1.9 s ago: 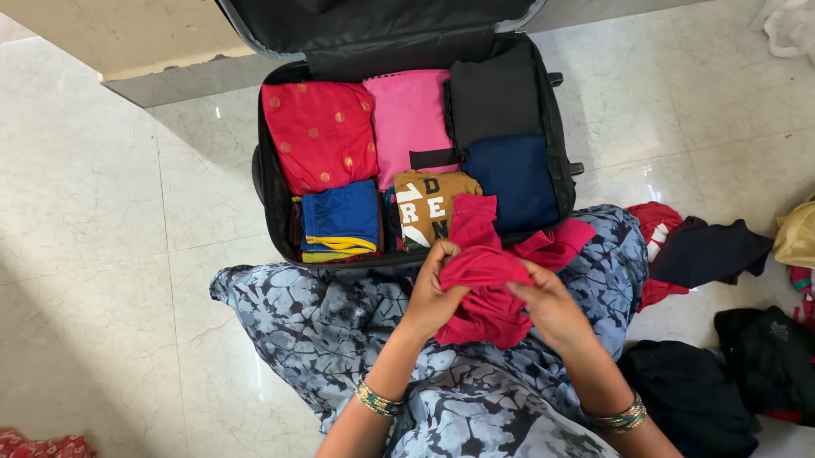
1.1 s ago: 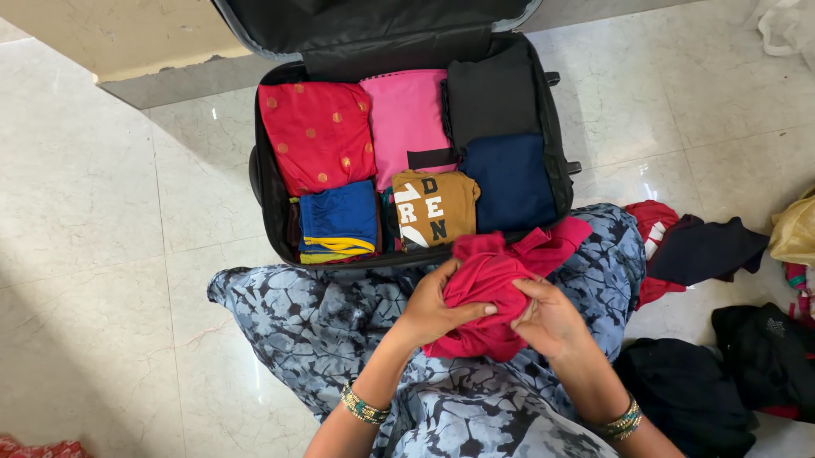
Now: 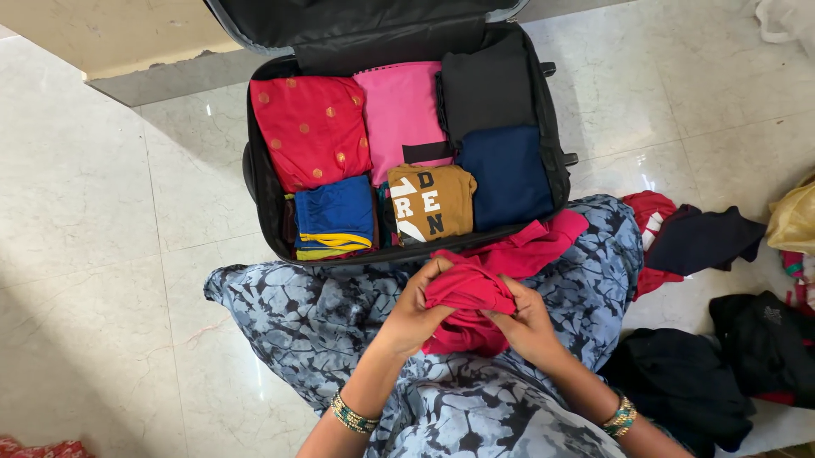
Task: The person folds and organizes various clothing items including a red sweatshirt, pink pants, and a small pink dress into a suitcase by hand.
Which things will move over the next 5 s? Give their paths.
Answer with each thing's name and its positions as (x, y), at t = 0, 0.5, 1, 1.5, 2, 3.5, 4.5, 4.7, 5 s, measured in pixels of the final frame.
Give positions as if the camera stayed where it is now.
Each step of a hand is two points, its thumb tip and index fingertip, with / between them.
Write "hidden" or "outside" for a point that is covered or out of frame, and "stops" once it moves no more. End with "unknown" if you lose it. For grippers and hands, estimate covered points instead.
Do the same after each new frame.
red long-sleeve sweatshirt: (474, 293) (478, 291) (487, 282) (476, 289) (471, 290) (580, 275) (682, 261) (614, 264) (572, 251)
left hand: (465, 300)/(463, 279) (458, 291)/(466, 274) (467, 295)/(465, 264) (458, 290)/(464, 257) (449, 306)/(466, 263) (569, 259)/(596, 238) (609, 306)/(636, 293) (552, 221)/(569, 200) (489, 159)/(493, 154)
right hand: (479, 309)/(474, 293) (473, 324)/(481, 292) (496, 287)/(493, 276) (500, 278)/(505, 249) (497, 242)/(499, 223) (698, 328)/(653, 315) (636, 220)/(633, 195) (587, 216)/(585, 189) (574, 235)/(568, 206)

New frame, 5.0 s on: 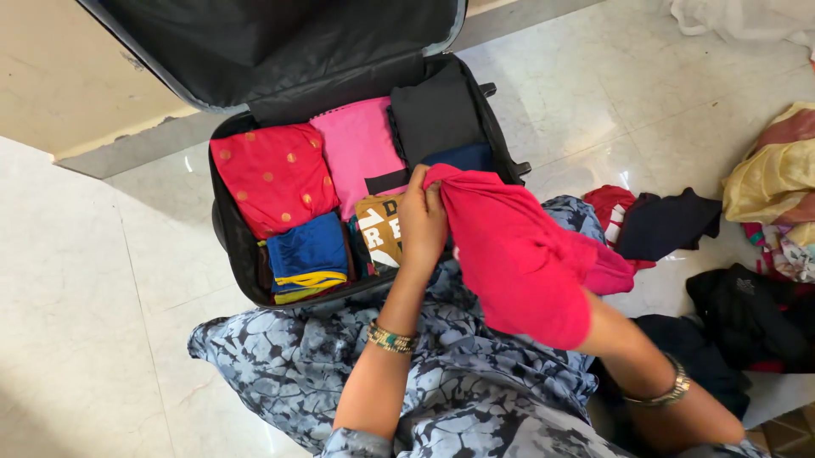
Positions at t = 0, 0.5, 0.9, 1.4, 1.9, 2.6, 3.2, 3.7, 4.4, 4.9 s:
red long-sleeve sweatshirt: (522, 254) (546, 221) (549, 172) (487, 191) (266, 212) (311, 255) (327, 258) (325, 258) (332, 249) (335, 244)
left hand: (433, 179)/(437, 173) (401, 188)/(420, 186) (350, 194)/(369, 152) (432, 216)/(389, 141) (137, 223)/outside (406, 244)/(357, 217) (443, 263)/(447, 260) (451, 269)/(455, 246) (479, 270)/(488, 254) (385, 170)/(371, 181)
right hand: (519, 240)/(509, 213) (676, 243)/(666, 214) (750, 233)/(771, 209) (540, 229)/(561, 190) unknown

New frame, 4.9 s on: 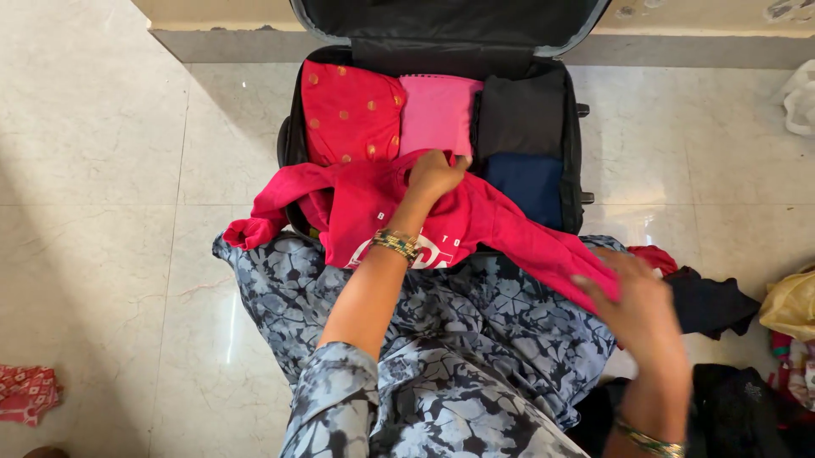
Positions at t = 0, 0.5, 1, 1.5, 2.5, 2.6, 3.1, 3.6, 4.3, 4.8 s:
red long-sleeve sweatshirt: (388, 210) (399, 198) (426, 225) (440, 243) (467, 176) (480, 162) (559, 82) (536, 94) (490, 185) (455, 166)
left hand: (463, 159)/(445, 165) (489, 180)/(492, 189) (399, 172)/(412, 160) (379, 202)/(399, 183) (307, 109)/(315, 93) (310, 79)/(307, 61) outside (283, 24)/(271, 27) (385, 6)/outside (379, 280)/(365, 229)
right hand: (583, 281)/(602, 255) (551, 235)/(561, 215) (528, 217)/(536, 212) (552, 231)/(553, 223) (685, 142)/(709, 142) (738, 87)/(765, 78) outside outside outside (486, 293)/(503, 276)

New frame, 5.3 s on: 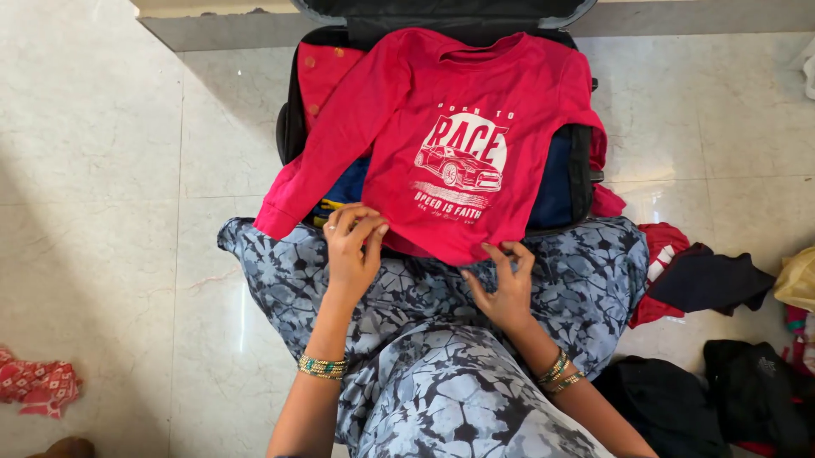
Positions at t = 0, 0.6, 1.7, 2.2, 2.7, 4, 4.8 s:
red long-sleeve sweatshirt: (458, 150) (472, 145) (466, 200) (468, 251) (477, 245) (466, 247) (478, 224)
left hand: (385, 228)/(385, 222) (426, 230)/(417, 188) (349, 282)/(378, 242) (369, 352)/(387, 344) (384, 239)/(378, 249) (399, 164)/(416, 140) (457, 131)/(429, 117)
right hand: (471, 273)/(488, 246) (478, 244)/(495, 202) (594, 291)/(554, 241) (556, 379)/(524, 356) (557, 256)/(549, 249) (530, 167)/(534, 141) (575, 147)/(590, 157)

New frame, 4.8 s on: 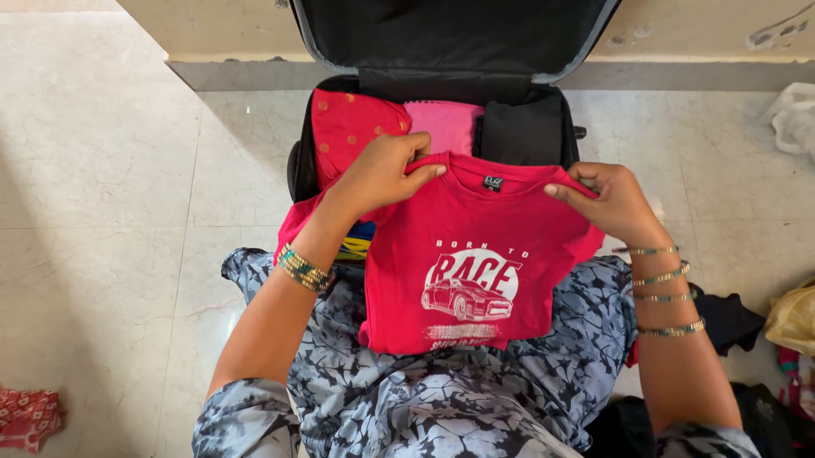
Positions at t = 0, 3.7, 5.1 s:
red long-sleeve sweatshirt: (465, 261) (537, 58) (387, 267)
right hand: (550, 188)/(564, 197) (759, 200)/(781, 171) (445, 178)/(452, 175)

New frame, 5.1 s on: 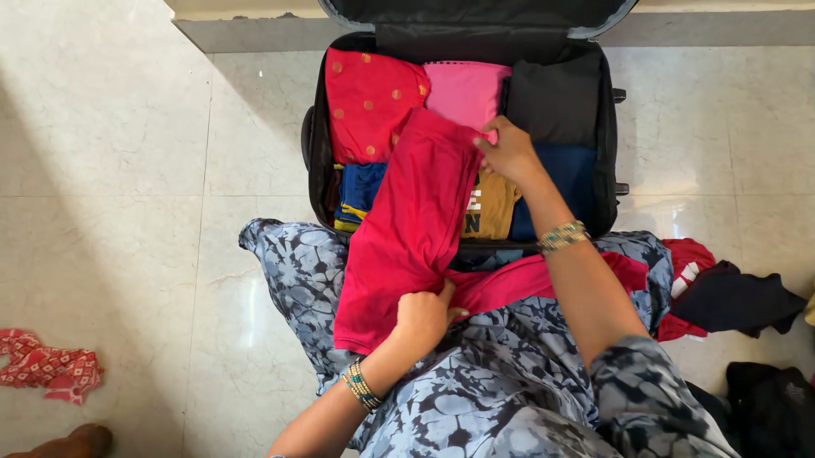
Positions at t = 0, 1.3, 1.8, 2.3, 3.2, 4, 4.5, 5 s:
red long-sleeve sweatshirt: (410, 235) (416, 234) (419, 233) (427, 234) (446, 228) (441, 237) (446, 230) (455, 226)
left hand: (466, 311)/(449, 279) (463, 313)/(439, 299) (462, 325)/(440, 315) (471, 328)/(464, 306) (446, 321)/(448, 293) (417, 343)/(440, 306) (415, 335)/(444, 314) (417, 324)/(442, 303)
right hand: (476, 141)/(484, 137) (466, 138)/(476, 131) (464, 120)/(478, 108) (501, 144)/(503, 121) (598, 266)/(600, 270) (730, 294)/(745, 281) (745, 327)/(735, 324) (708, 304)/(704, 294)

